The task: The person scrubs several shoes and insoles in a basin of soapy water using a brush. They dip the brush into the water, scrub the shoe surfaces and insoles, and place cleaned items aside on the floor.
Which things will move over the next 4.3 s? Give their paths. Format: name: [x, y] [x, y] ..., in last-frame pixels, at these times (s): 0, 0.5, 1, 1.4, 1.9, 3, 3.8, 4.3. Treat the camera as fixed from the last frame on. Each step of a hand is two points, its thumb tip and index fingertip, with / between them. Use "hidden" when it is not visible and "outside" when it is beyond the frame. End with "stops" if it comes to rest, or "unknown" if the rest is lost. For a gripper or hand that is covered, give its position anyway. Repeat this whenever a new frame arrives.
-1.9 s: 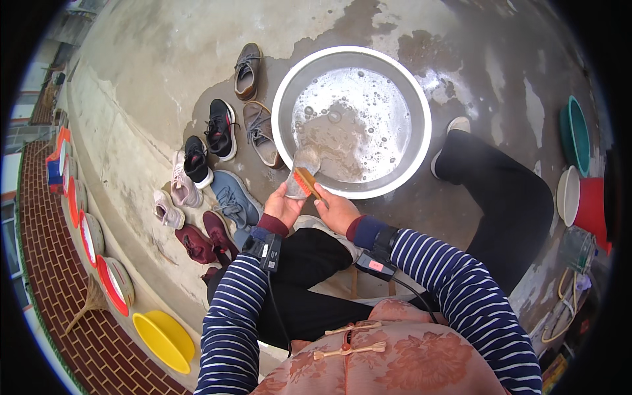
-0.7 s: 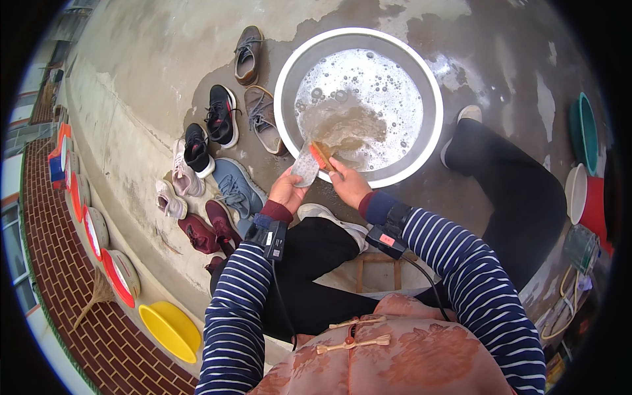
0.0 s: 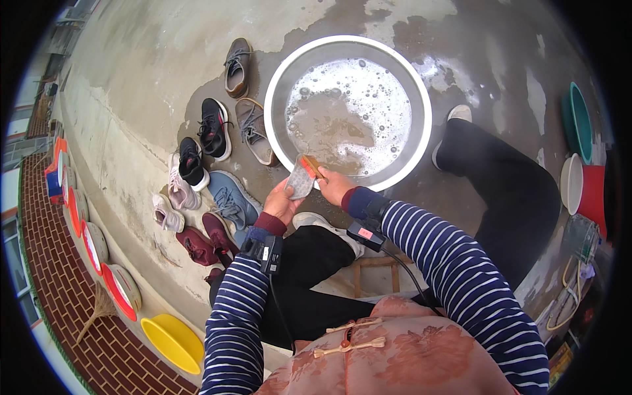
wooden scrub brush with orange bristles: [311, 168] [345, 139] [297, 187] [298, 182] [286, 198] [327, 172] [303, 184] [334, 173]
left hand: [292, 185]/[298, 173] [281, 188]/[287, 177] [280, 187]/[290, 177] [271, 176]/[295, 174] [263, 178]/[286, 171] [281, 191]/[288, 179] [285, 188]/[294, 178] [281, 191]/[290, 181]
right hand: [318, 180]/[320, 164] [347, 147]/[353, 139] [313, 216]/[311, 195] [309, 208]/[310, 182] [300, 223]/[298, 197] [332, 176]/[332, 169] [318, 204]/[315, 185] [339, 179]/[338, 175]

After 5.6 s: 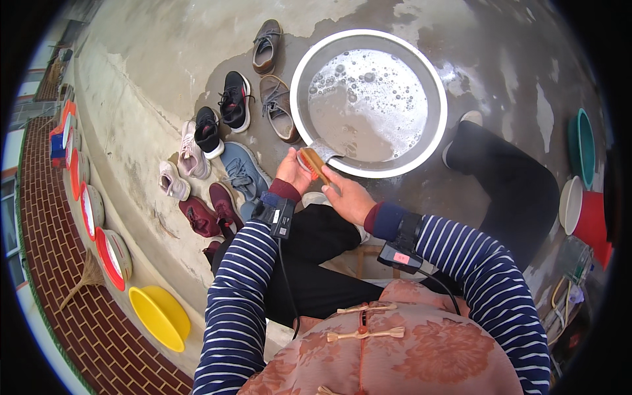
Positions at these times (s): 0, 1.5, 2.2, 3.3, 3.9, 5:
wooden scrub brush with orange bristles: [312, 162] [338, 152] [333, 147] [350, 157] [348, 155] [324, 155]
left hand: [292, 147]/[312, 144] [291, 169]/[296, 158] [298, 153]/[311, 153] [291, 152]/[305, 157] stops
right hand: [326, 188]/[325, 167] [344, 162]/[345, 152] [341, 159]/[343, 151] [355, 167]/[358, 160] [348, 165]/[349, 158] [335, 173]/[334, 159]

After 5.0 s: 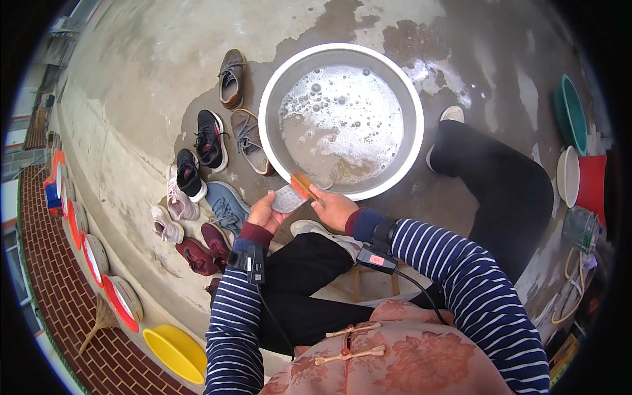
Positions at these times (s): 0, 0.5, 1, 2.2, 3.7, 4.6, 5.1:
wooden scrub brush with orange bristles: [302, 186] [330, 165] [303, 184] [322, 179] [360, 163] [381, 156] [385, 165]
gray insole: [293, 196] [299, 189] [289, 194] [296, 189] [198, 129] [275, 351] [301, 322]
left hand: [271, 190]/[286, 190] [267, 190]/[282, 191] [269, 184]/[286, 184] [269, 185]/[287, 186] [155, 143]/[186, 129] [279, 345]/[280, 335] [304, 323]/[308, 320]
right hand: [315, 203]/[313, 187] [335, 166]/[337, 161] [316, 201]/[315, 183] [322, 188]/[323, 180] [371, 174]/[363, 166] [386, 156]/[390, 159] [389, 164]/[394, 167]

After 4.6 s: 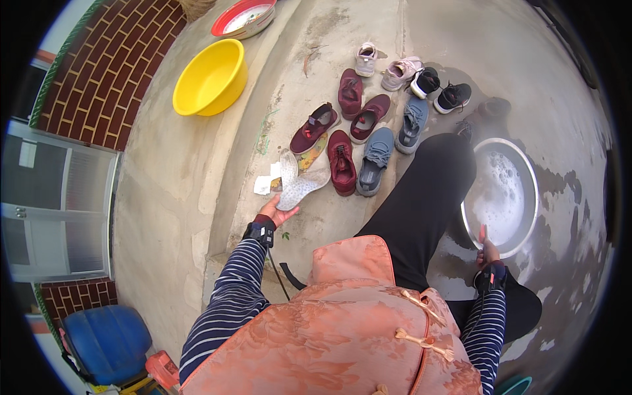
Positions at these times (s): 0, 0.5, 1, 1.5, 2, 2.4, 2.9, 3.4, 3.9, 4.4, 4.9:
wooden scrub brush with orange bristles: [483, 234] [481, 238] [483, 246] [483, 250] [484, 225] [486, 218] [484, 218] [478, 202] [471, 182] [463, 177] [480, 222]
gray insole: [301, 189] [306, 209] [306, 208] [306, 208] [306, 208] [306, 208] hidden hidden hidden hidden hidden
white patterned insole: [288, 167] [288, 167] [288, 167] [289, 172] [283, 157] [427, 65] [511, 192] [495, 188] [496, 181] [497, 179] [508, 183]
left hand: [277, 193]/[287, 190] [286, 213]/[289, 217] [287, 204]/[289, 208] [290, 203]/[291, 202] [271, 167]/[268, 164] [389, 70]/[397, 60] [474, 171]/[477, 169] [452, 174]/[451, 176] [447, 177]/[447, 179] [450, 169]/[452, 175] [456, 182]/[461, 181]
right hand: [485, 238]/[482, 241] [484, 241]/[480, 246] [487, 249]/[483, 255] [486, 257]/[481, 257] [484, 234]/[481, 232] [481, 222]/[479, 224] [480, 222]/[479, 219] [469, 210]/[476, 206] [458, 197]/[466, 188] [451, 196]/[459, 187] [476, 220]/[483, 220]

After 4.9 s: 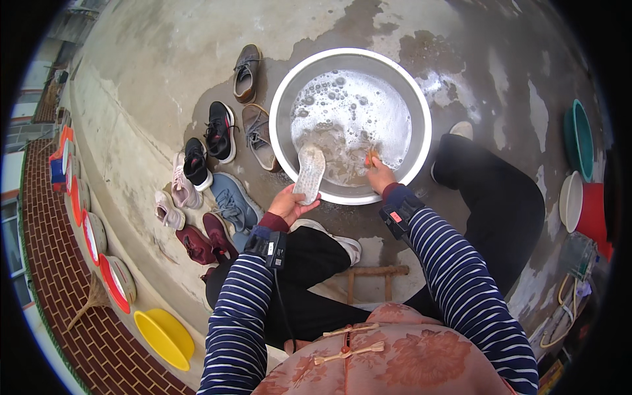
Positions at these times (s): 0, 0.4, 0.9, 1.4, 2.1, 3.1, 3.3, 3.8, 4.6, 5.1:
wooden scrub brush with orange bristles: [370, 158] [307, 189] [307, 194] [308, 192] [308, 196] [299, 191] [293, 201] [313, 184] [334, 193] [357, 167]
white patterned insole: [309, 175] [308, 165] [310, 168] [311, 168] [304, 170] [311, 169] [310, 177] [307, 196] [313, 193] [309, 186]
left hand: [305, 195]/[309, 180] [294, 180]/[305, 175] [285, 175]/[314, 173] [282, 176]/[310, 174] [298, 182]/[307, 178] [283, 182]/[303, 181] [282, 183]/[302, 183] [292, 211]/[298, 198] [288, 209]/[298, 192] [289, 208]/[298, 192]
right hand: [365, 165]/[370, 151] [319, 217]/[317, 196] [316, 219]/[317, 194] [314, 221]/[314, 196] [318, 228]/[317, 204] [315, 220]/[311, 198] [310, 224]/[305, 203] [323, 214]/[322, 193] [345, 217]/[344, 198] [358, 176]/[361, 164]

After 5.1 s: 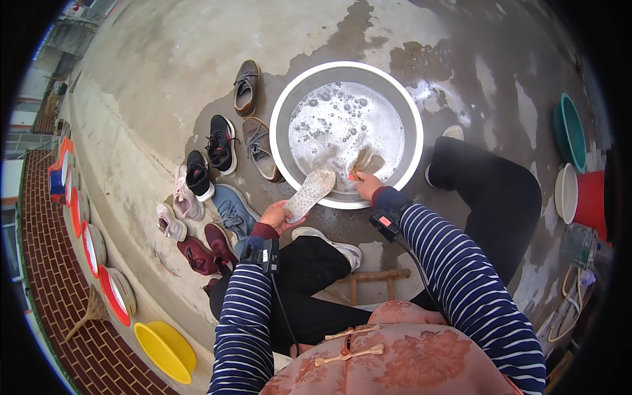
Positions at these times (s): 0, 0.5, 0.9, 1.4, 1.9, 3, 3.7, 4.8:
wooden scrub brush with orange bristles: [354, 174] [315, 187] [309, 196] [313, 187] [330, 173] [323, 189] [331, 192] [315, 187]
white patterned insole: [309, 195] [303, 203] [311, 194] [309, 209] [311, 205] [313, 215] [310, 197] [309, 206]
left hand: [291, 216]/[298, 201] [292, 221]/[304, 204] [307, 214]/[311, 203] [306, 225]/[313, 206] [306, 222]/[312, 204] [308, 228]/[316, 204] [306, 216]/[310, 198] [308, 218]/[314, 204]
right hand: [356, 182]/[358, 171] [322, 205]/[323, 191] [319, 219]/[318, 202] [322, 206]/[323, 192] [338, 189]/[338, 176] [331, 204]/[331, 194] [340, 213]/[340, 195] [323, 200]/[323, 187]

